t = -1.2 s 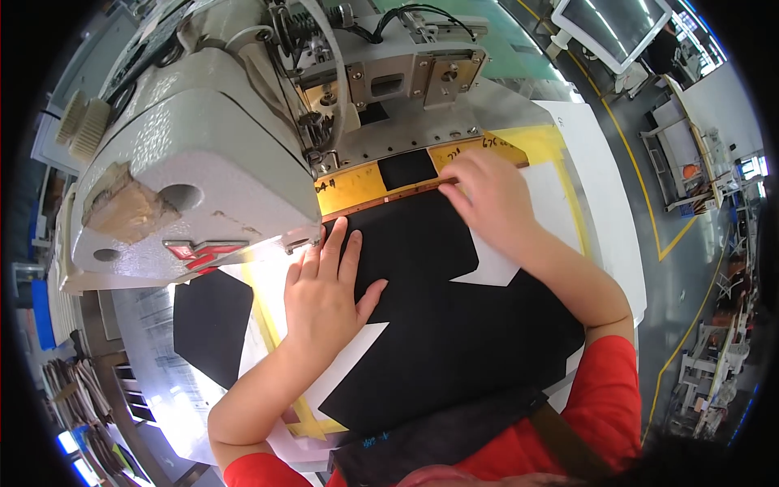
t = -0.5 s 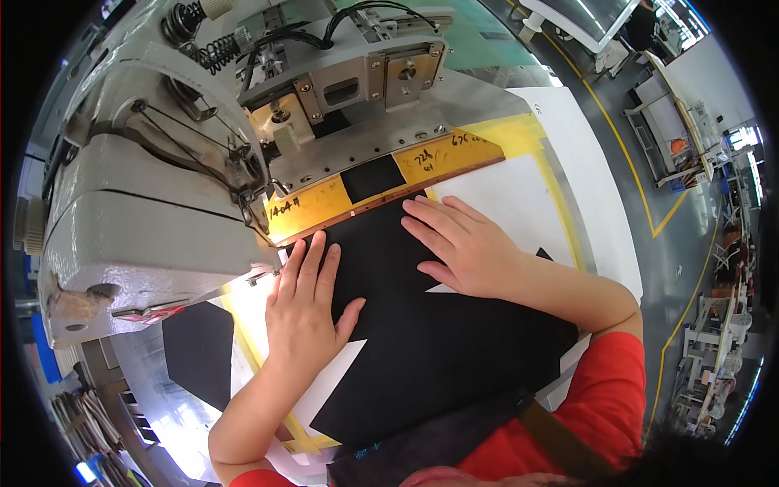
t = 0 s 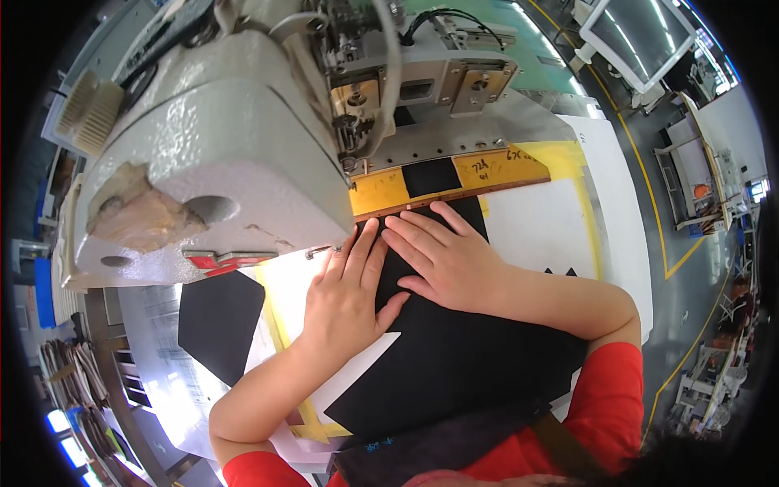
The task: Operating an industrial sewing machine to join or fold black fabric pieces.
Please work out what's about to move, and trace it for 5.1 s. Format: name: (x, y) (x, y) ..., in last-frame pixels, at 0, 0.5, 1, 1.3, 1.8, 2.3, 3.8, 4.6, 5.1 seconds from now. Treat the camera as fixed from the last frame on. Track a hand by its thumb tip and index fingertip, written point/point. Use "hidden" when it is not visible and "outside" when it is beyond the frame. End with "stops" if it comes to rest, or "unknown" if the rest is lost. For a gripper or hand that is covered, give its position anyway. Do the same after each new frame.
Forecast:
black fabric piece: (416, 247) (409, 257) (407, 259) (408, 260) (405, 257) (403, 262) stops
left hand: (396, 291)/(381, 235) (403, 295)/(384, 240) (401, 300)/(379, 241) (401, 298)/(379, 241) (393, 295)/(374, 239) (390, 291)/(373, 238) (445, 283)/(439, 230) (445, 278)/(436, 228) (427, 282)/(427, 239)
right hand: (408, 283)/(393, 234) (426, 273)/(413, 224) (428, 274)/(420, 226) (431, 273)/(416, 225) (426, 274)/(412, 225) (426, 276)/(415, 228) (469, 268)/(461, 220) (467, 265)/(457, 219) (466, 293)/(453, 263)

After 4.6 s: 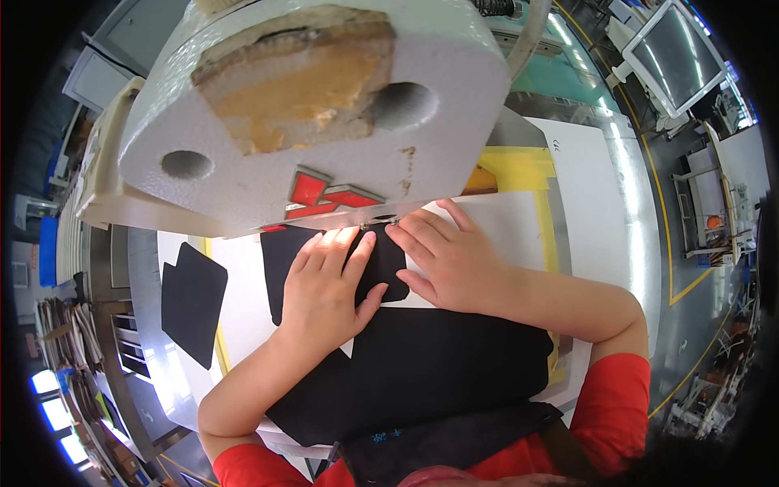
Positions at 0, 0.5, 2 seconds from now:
black fabric piece: (335, 264) (336, 268) (665, 271)
left hand: (378, 285)/(370, 234) (359, 286)/(359, 245) (264, 271)/(265, 244)
right hand: (404, 275)/(393, 226) (400, 303)/(385, 271) (702, 301)/(711, 287)

